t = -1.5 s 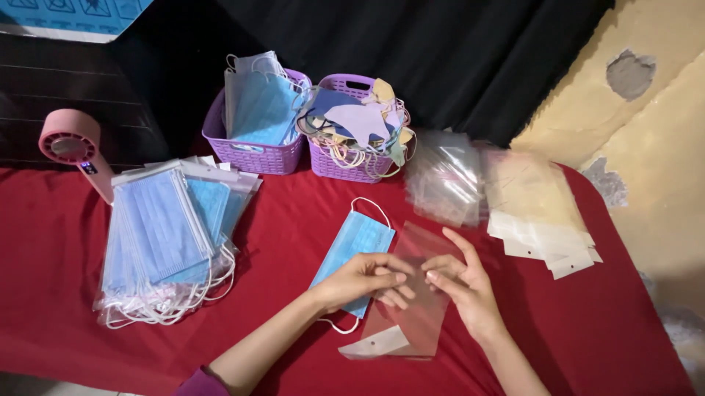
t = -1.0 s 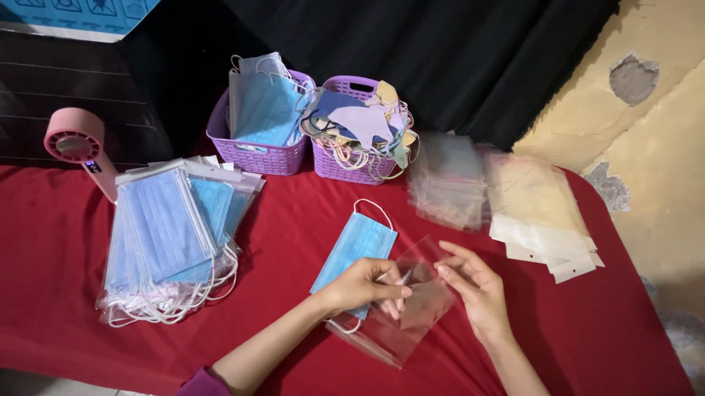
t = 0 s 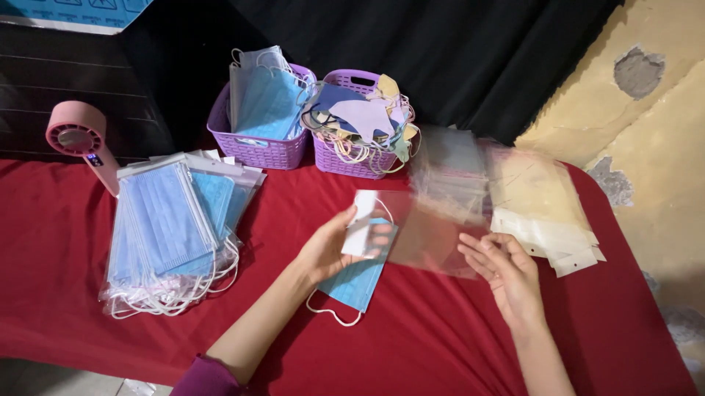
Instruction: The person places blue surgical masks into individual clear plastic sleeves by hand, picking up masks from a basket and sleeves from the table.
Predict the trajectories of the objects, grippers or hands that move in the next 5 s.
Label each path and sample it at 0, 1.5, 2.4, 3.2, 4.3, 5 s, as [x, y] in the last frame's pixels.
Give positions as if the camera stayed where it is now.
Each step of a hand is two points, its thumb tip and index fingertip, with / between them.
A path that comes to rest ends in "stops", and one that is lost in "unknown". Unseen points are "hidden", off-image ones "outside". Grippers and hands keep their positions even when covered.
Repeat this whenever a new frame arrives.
blue surgical mask: [357, 267] [357, 267] [357, 267] [380, 269] [448, 280] [448, 284]
clear plastic sleeve with white header: [416, 231] [398, 239] [349, 212] [336, 198] [345, 206] [354, 210]
left hand: [355, 208]/[384, 213] [364, 223]/[358, 221] [373, 228]/[372, 201] [359, 217]/[359, 187] [366, 222]/[363, 188] [374, 237]/[378, 199]
right hand: [484, 246]/[484, 243] [444, 269]/[429, 260] [437, 262]/[418, 250] [396, 287]/[411, 262] [468, 258]/[461, 250] [466, 256]/[458, 253]

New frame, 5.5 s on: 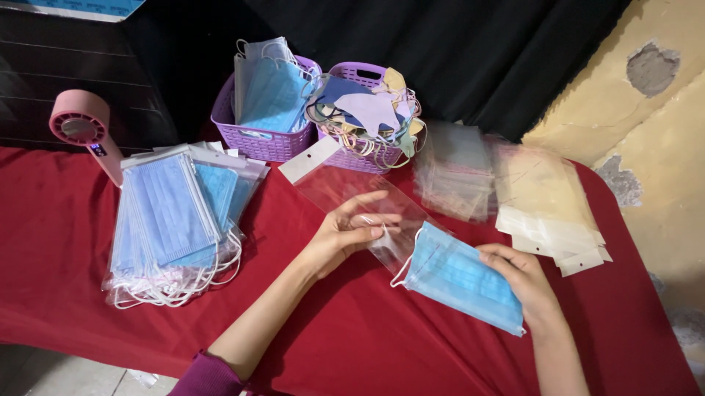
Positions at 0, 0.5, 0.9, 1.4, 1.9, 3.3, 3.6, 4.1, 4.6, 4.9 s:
blue surgical mask: [465, 279] [461, 274] [457, 278] [453, 276] [453, 265] [407, 239] [402, 240] [396, 236] [391, 238] [391, 244]
clear plastic sleeve with white header: [361, 205] [359, 203] [379, 218] [381, 221] [388, 221] [394, 229] [389, 232] [383, 224] [381, 227] [382, 234]
left hand: [381, 231]/[386, 192] [381, 236]/[385, 192] [381, 237]/[386, 190] [380, 238]/[386, 193] [385, 244]/[386, 191] [392, 249]/[374, 181] [399, 261]/[394, 226] [404, 273]/[407, 244] [396, 248]/[401, 232] [381, 231]/[384, 214]
right hand: [481, 256]/[473, 253] [485, 253]/[475, 250] [468, 268]/[464, 256] [468, 265]/[463, 260] [469, 259]/[466, 255] [447, 263]/[448, 261] [441, 262]/[433, 249] [434, 267]/[432, 259] [427, 268]/[421, 258] [423, 269]/[418, 259]

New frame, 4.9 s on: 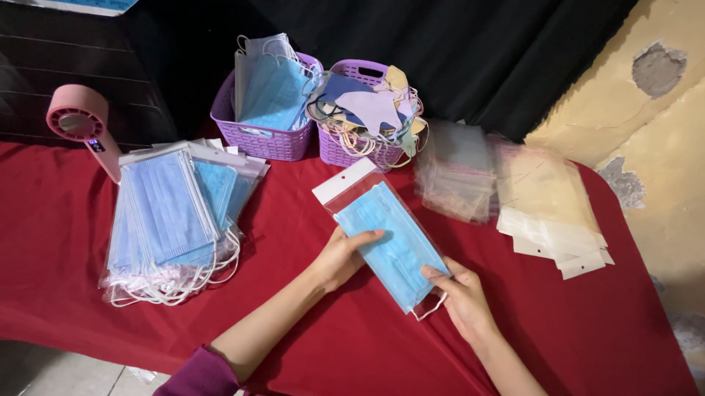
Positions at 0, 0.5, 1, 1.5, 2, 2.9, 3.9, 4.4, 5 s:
blue surgical mask: [392, 245] [398, 249] [404, 249] [410, 246] [409, 248] [288, 190] [179, 197] stops
clear plastic sleeve with white header: [383, 234] [390, 239] [397, 241] [404, 239] [404, 242] [286, 189] [179, 195] stops
blue surgical mask: [275, 93] [275, 93] [275, 93] [275, 93] [275, 93] [275, 93] [277, 92] [277, 91] [302, 89]
left hand: [383, 232]/[385, 215] [393, 247]/[396, 228] [395, 249]/[399, 235] [393, 244]/[399, 226] [391, 238]/[399, 231] [269, 189]/[266, 175] [257, 106]/[255, 104] [264, 116]/[252, 104] [294, 93]/[281, 65]
right hand: [425, 270]/[419, 261] [427, 266]/[424, 259] [430, 266]/[428, 255] [436, 262]/[436, 254] [433, 265]/[431, 261] [421, 277]/[411, 272] [396, 292]/[390, 265] stops

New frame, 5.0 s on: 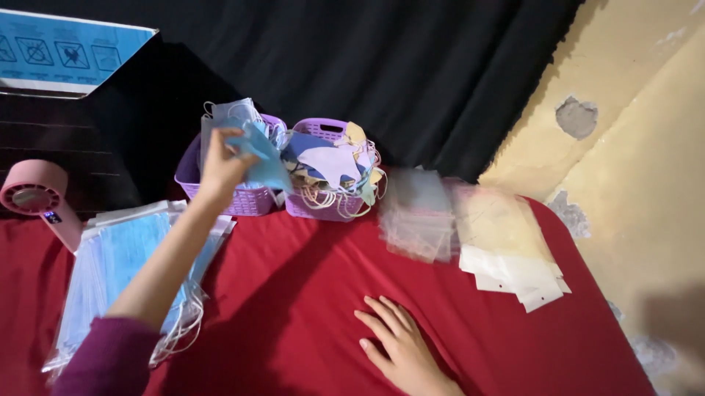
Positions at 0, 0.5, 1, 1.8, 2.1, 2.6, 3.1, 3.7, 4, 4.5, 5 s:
blue surgical mask: [260, 157] [319, 302] [310, 304] [310, 304] [310, 304] [310, 304] [310, 304] [327, 311] [381, 350] [375, 344] [374, 344]
clear plastic sleeve with white header: hidden [512, 252] [513, 244] [358, 333] [374, 329] [352, 296] [286, 259] [295, 263] [295, 262] [295, 265] [303, 274]
left hand: [255, 158]/[242, 134] [308, 308]/[309, 278] [314, 287]/[314, 268] [334, 280]/[368, 306] [355, 338]/[377, 320] [346, 295]/[350, 293] [289, 247]/[280, 254] [295, 252]/[281, 258] [293, 252]/[281, 258] [297, 252]/[283, 258] [312, 263]/[297, 266]
right hand: [364, 341]/[357, 313] [489, 279]/[490, 256] [513, 281]/[513, 276] [382, 340]/[373, 342] [406, 314]/[394, 309] [408, 308]/[416, 292] [349, 368]/[329, 348] [372, 332]/[364, 329] [407, 311]/[422, 299] [390, 321]/[391, 314] [390, 321]/[387, 312]

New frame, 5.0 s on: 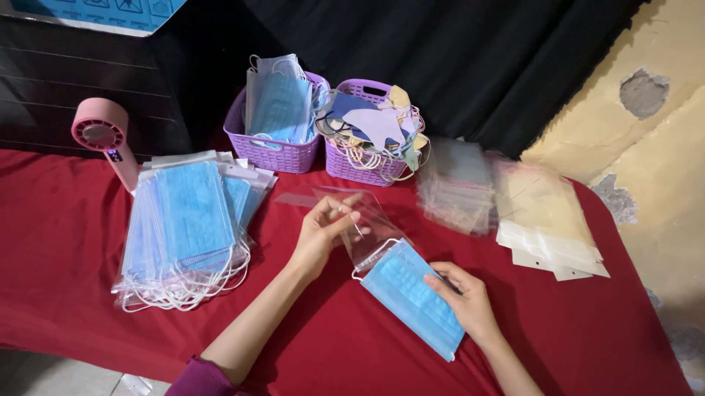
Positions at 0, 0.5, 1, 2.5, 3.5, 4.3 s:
blue surgical mask: [413, 298] [417, 300] [417, 297] [430, 292] stops
clear plastic sleeve with white header: [350, 224] [357, 226] [358, 225] [365, 229] [369, 233] [371, 237]
left hand: [357, 216]/[342, 218] [368, 228]/[357, 227] [368, 227]/[359, 226] [373, 235]/[379, 216] [384, 257]/[391, 222] [388, 268]/[396, 238]

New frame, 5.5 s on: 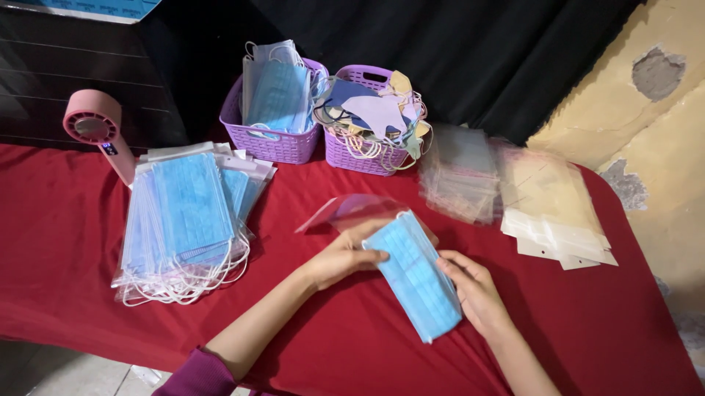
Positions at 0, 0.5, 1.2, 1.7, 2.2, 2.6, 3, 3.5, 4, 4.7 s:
blue surgical mask: [413, 275] [403, 241] [399, 250] [410, 248] [399, 234] [398, 235] [395, 235] [408, 249] stops
clear plastic sleeve with white header: [380, 233] [369, 223] [387, 239] [373, 222] [374, 221] [381, 226] [379, 225] [396, 239] [399, 239] [404, 240]
left hand: [387, 257]/[399, 224] [376, 236]/[380, 208] [397, 281]/[408, 256] [362, 217]/[334, 171] [368, 219]/[336, 172] [381, 237]/[358, 183] [381, 238]/[349, 182] [386, 245]/[378, 193] [370, 224]/[370, 203] [386, 255]/[393, 237]
right hand: [440, 263]/[432, 258] [441, 263]/[456, 275] [431, 266]/[423, 253] [440, 261]/[434, 251] [442, 259]/[452, 267] [437, 264]/[437, 263] [440, 262]/[438, 264] [437, 265]/[431, 256] [441, 262]/[438, 254] [446, 254]/[435, 251]

